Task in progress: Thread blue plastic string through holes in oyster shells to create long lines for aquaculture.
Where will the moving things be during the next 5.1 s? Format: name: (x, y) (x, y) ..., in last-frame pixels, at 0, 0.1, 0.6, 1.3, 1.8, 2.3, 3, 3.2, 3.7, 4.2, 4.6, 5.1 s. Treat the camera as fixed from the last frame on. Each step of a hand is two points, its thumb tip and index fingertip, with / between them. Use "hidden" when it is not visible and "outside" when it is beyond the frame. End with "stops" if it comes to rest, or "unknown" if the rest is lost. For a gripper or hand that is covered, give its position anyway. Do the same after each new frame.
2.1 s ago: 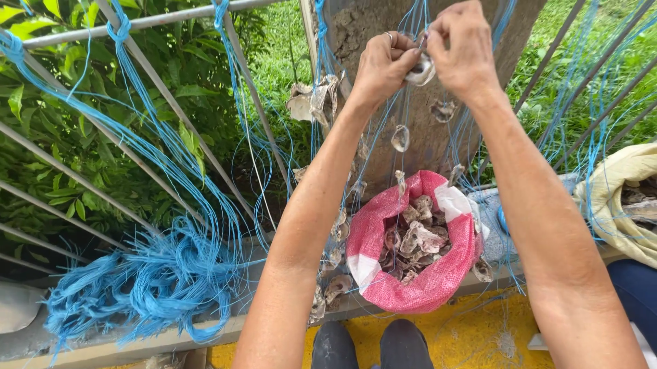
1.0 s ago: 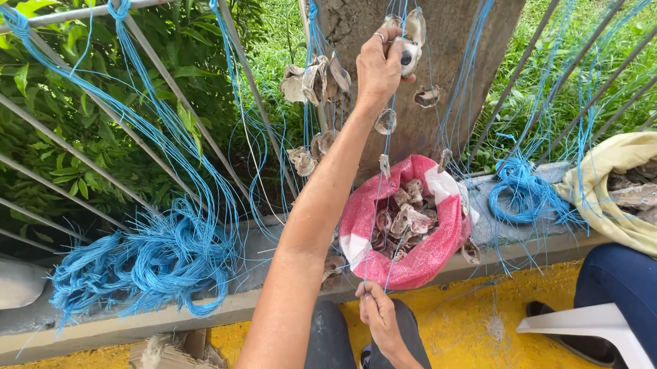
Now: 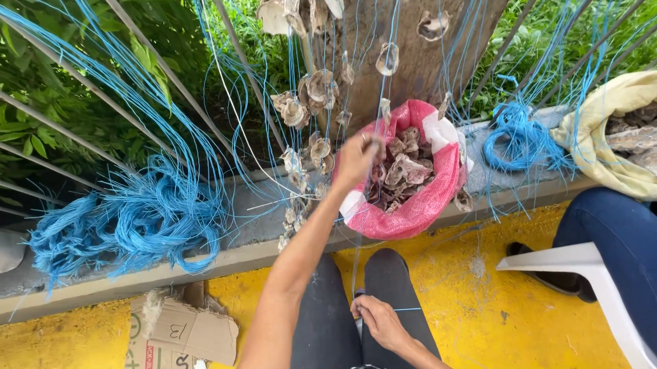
blue plastic string: (365, 195) (364, 197) (372, 191) (366, 184) (369, 187) (337, 251) (522, 218) (530, 222) (546, 243) (548, 250) (545, 197) (393, 118)
white oval oyster shell: hidden hidden hidden hidden hidden (379, 176) (374, 195) (371, 193) (374, 203) (375, 215) (375, 241) (378, 184)
left hand: (378, 139)/(385, 138) (377, 175)/(384, 171) (404, 184)/(400, 175) (396, 194)/(406, 181) (392, 199)/(397, 181) (385, 184)/(386, 165) (376, 192)/(372, 182) (372, 191)/(366, 186) (374, 197)/(361, 191) (379, 213)/(378, 205) (377, 226)/(382, 222) (382, 166)/(395, 164)
right hand: (363, 302)/(356, 304) (363, 315)/(358, 316) (366, 331)/(362, 331) (364, 335)/(361, 336) (365, 336)/(363, 337) (378, 306)/(369, 306) (451, 210)/(445, 203) (440, 210)/(430, 203) (416, 214)/(409, 209) (385, 221)/(382, 208) (391, 233)/(385, 217) (424, 278)/(421, 273)

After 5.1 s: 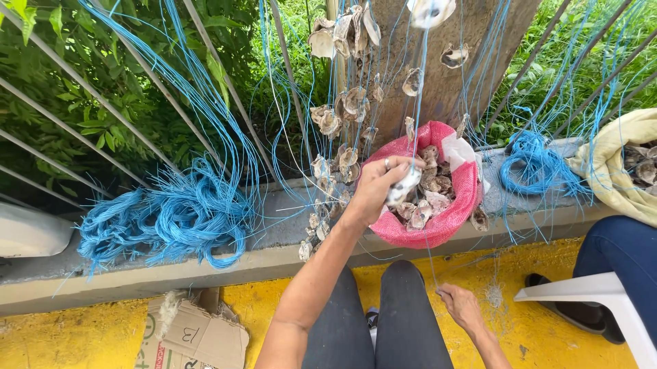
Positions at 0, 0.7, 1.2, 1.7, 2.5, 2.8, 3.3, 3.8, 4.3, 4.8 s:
blue plastic string: (416, 138) (429, 64) (431, 122) (451, 112) (433, 62) (432, 70) (434, 124) (411, 173) (411, 187) (408, 197)
white oval oyster shell: (403, 184) (422, 119) (416, 120) (415, 105) (415, 109) (421, 113) (416, 106) (421, 106) (422, 113) (425, 112)
left hand: (408, 168)/(420, 167) (427, 98)/(433, 99) (418, 99)/(423, 99) (417, 84)/(421, 85) (421, 86)/(421, 82) (429, 88)/(430, 90) (420, 90)/(419, 88) (420, 92)/(424, 87) (430, 103)/(431, 100) (436, 98)/(434, 98)
right hand: (440, 293)/(437, 288) (450, 280)/(447, 266) (442, 128)/(428, 123) (457, 112)/(449, 111) (439, 71)/(435, 61) (435, 79)/(435, 74) (444, 172)/(438, 171) (407, 253)/(395, 247) (399, 262)/(391, 261) (397, 268)/(389, 268)

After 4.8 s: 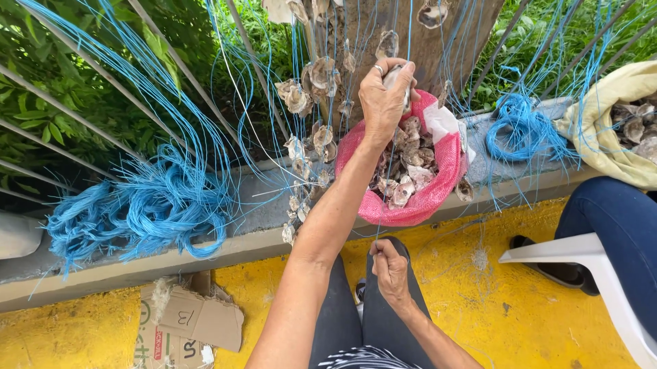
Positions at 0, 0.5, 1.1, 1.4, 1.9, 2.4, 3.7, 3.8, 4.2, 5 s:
blue plastic string: (388, 174) (386, 167) (385, 177) (384, 173) (382, 176) (379, 176) (379, 173) (378, 172) (380, 174) (401, 160)
left hand: (412, 64)/(410, 64) (380, 165)/(384, 164) (388, 178)/(388, 156) (383, 171)/(387, 152) (388, 165)/(395, 153) (389, 171)/(400, 158) (376, 163)/(381, 146) (375, 160)/(381, 149) (393, 186)/(389, 176) (388, 168)/(386, 171)
right hand: (379, 249)/(371, 250) (388, 271)/(381, 267) (378, 281)/(371, 280) (380, 282)/(375, 279) (380, 283)/(375, 279) (376, 284)/(371, 278) (379, 281)/(375, 279) (380, 281)/(375, 278) (379, 279)/(375, 277) (401, 263)/(392, 262)

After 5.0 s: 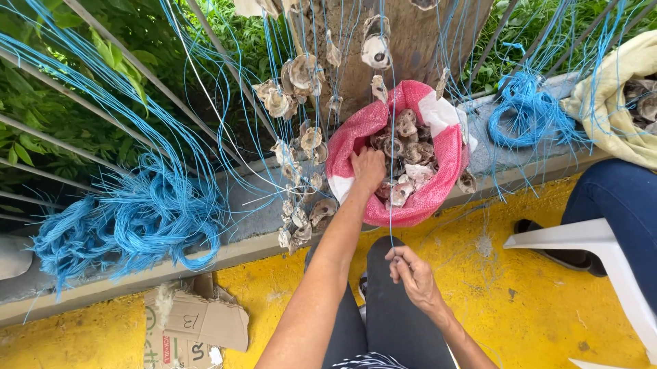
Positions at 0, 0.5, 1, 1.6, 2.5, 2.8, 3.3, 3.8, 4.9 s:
blue plastic string: (392, 154) (386, 157) (424, 139) (355, 155) (371, 191) (462, 192) (440, 190) (407, 164) (370, 171)
small beige oyster shell: hidden hidden (384, 148) (377, 208) (333, 214) (344, 212) (348, 213) (356, 254) (360, 250)
left hand: (382, 159)/(380, 162) (384, 166)/(379, 165) (374, 151)/(374, 157) (374, 197)/(368, 188) (335, 211)/(340, 200) (341, 210)/(344, 197) (347, 218)/(344, 197) (355, 244)/(363, 239) (365, 237)/(373, 236)
right hand: (397, 259)/(388, 258) (394, 264)/(386, 264) (413, 217)/(408, 213) (378, 212)/(378, 202) (384, 294)/(376, 296) (405, 244)/(393, 240) (386, 230)/(377, 226) (374, 239)/(366, 223) (381, 268)/(376, 241)

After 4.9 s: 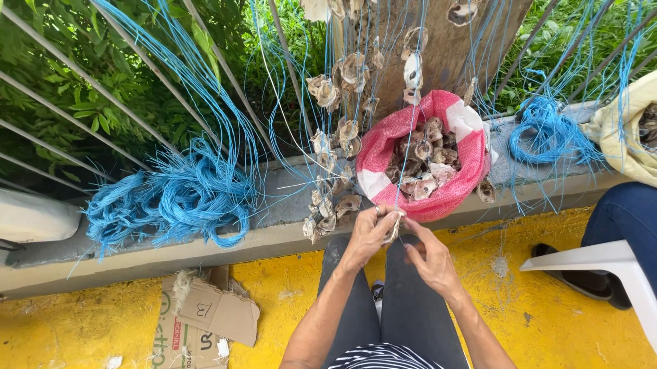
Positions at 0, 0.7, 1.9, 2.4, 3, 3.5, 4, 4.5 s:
blue plastic string: (404, 159) (406, 143) (423, 158) (422, 157) (413, 124) (423, 129) (426, 140) (419, 178)
small beige oyster shell: (392, 227) (398, 185) (404, 168) (398, 157) (409, 156) (415, 161) (420, 152) (418, 151)
left hand: (398, 214)/(404, 216) (401, 171)/(408, 176) (407, 153)/(413, 151) (402, 142)/(408, 141) (409, 140)/(407, 132) (415, 147)/(420, 146) (416, 148)/(415, 137) (415, 148)/(411, 137)
right hand: (408, 249)/(405, 224) (406, 233)/(398, 227) (432, 167)/(419, 161) (447, 151)/(438, 146) (421, 126)/(410, 112) (422, 139)/(419, 134) (434, 165)/(431, 163) (424, 228)/(422, 228)

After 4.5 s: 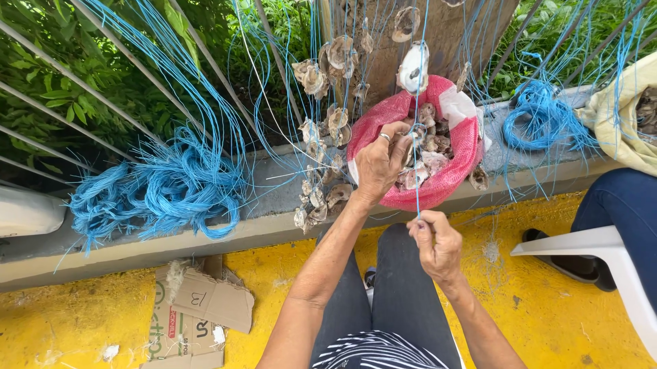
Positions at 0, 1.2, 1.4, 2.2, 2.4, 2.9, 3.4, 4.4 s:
blue plastic string: (416, 169) (414, 200) (413, 203) (419, 188) (416, 185) (417, 184) (424, 186) (450, 172)
small beige oyster shell: (415, 141) (423, 154) (422, 153) (418, 117) stops
left hand: (411, 138)/(408, 126) (428, 151)/(434, 146) (428, 150)/(433, 147) (383, 151)/(389, 149) (386, 163)/(393, 158) (386, 163)/(390, 156) (390, 157)/(392, 148) (383, 173)/(380, 151)
right hand: (420, 221)/(418, 220) (409, 246)/(396, 238) (408, 246)/(398, 245) (420, 240)/(411, 240) (417, 242)/(408, 240) (415, 247)/(407, 247) (419, 236)/(409, 233) (426, 179)/(418, 175)

